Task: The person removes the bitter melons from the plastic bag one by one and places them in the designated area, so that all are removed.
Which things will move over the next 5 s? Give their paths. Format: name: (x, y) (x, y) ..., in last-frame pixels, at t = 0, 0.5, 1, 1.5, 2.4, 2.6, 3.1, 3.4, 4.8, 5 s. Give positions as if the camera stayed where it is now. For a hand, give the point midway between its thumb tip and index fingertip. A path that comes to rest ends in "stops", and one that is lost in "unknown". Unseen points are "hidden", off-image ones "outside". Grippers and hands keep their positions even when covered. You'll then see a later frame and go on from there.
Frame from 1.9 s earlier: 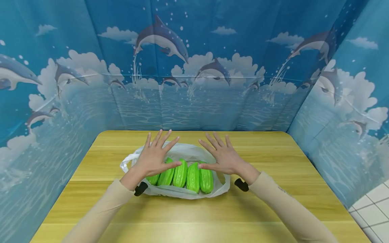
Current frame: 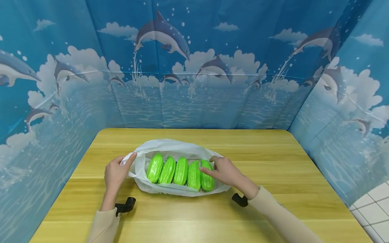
green bitter melon: (207, 177) (207, 176) (206, 175) (206, 175) (207, 175) (207, 174) (206, 173) (206, 172) (206, 167) (208, 165)

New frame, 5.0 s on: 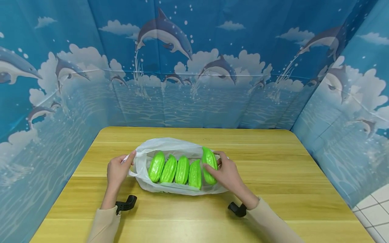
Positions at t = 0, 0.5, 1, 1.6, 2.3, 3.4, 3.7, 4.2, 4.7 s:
green bitter melon: (210, 165) (215, 162) (222, 158) (231, 156) (238, 157) (241, 162) (242, 163) stops
right hand: (214, 158) (221, 155) (228, 152) (238, 151) (245, 152) (249, 158) (249, 159) stops

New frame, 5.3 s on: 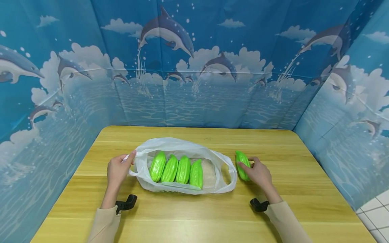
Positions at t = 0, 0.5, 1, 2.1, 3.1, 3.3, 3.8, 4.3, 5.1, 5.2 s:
right hand: (250, 161) (251, 161) (252, 161) (254, 157) (245, 147) (243, 148) (234, 150) (227, 153) (216, 156) (214, 156)

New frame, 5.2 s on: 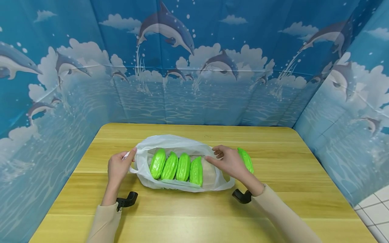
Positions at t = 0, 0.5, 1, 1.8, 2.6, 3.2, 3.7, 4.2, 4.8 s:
right hand: (215, 154) (210, 160) (205, 163) stops

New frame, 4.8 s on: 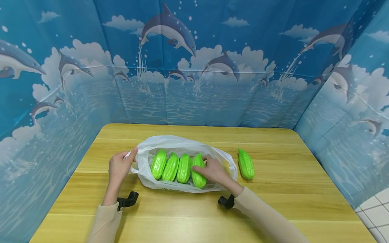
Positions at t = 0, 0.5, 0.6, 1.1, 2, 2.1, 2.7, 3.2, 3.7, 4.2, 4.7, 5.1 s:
green bitter melon: (199, 171) (198, 171) (198, 170) (199, 169) (202, 164) (203, 164) (208, 162) (213, 160) (220, 158) (228, 156) (236, 154) (243, 153)
right hand: (203, 164) (202, 163) (202, 163) (204, 161) (207, 156) (208, 155) (212, 153) (218, 151) (225, 150) (234, 147) (243, 146) (250, 145)

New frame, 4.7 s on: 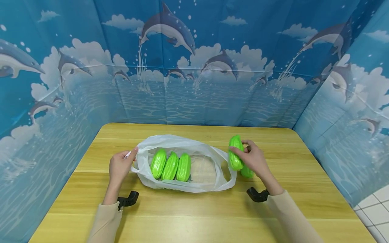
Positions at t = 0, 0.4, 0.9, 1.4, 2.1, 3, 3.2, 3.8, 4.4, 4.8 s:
green bitter melon: (236, 153) (243, 152) (250, 153) (254, 155) (259, 157) (264, 159) (264, 160) (264, 162) stops
right hand: (242, 145) (250, 144) (256, 145) (260, 148) (264, 149) (270, 152) (271, 153) (271, 157) stops

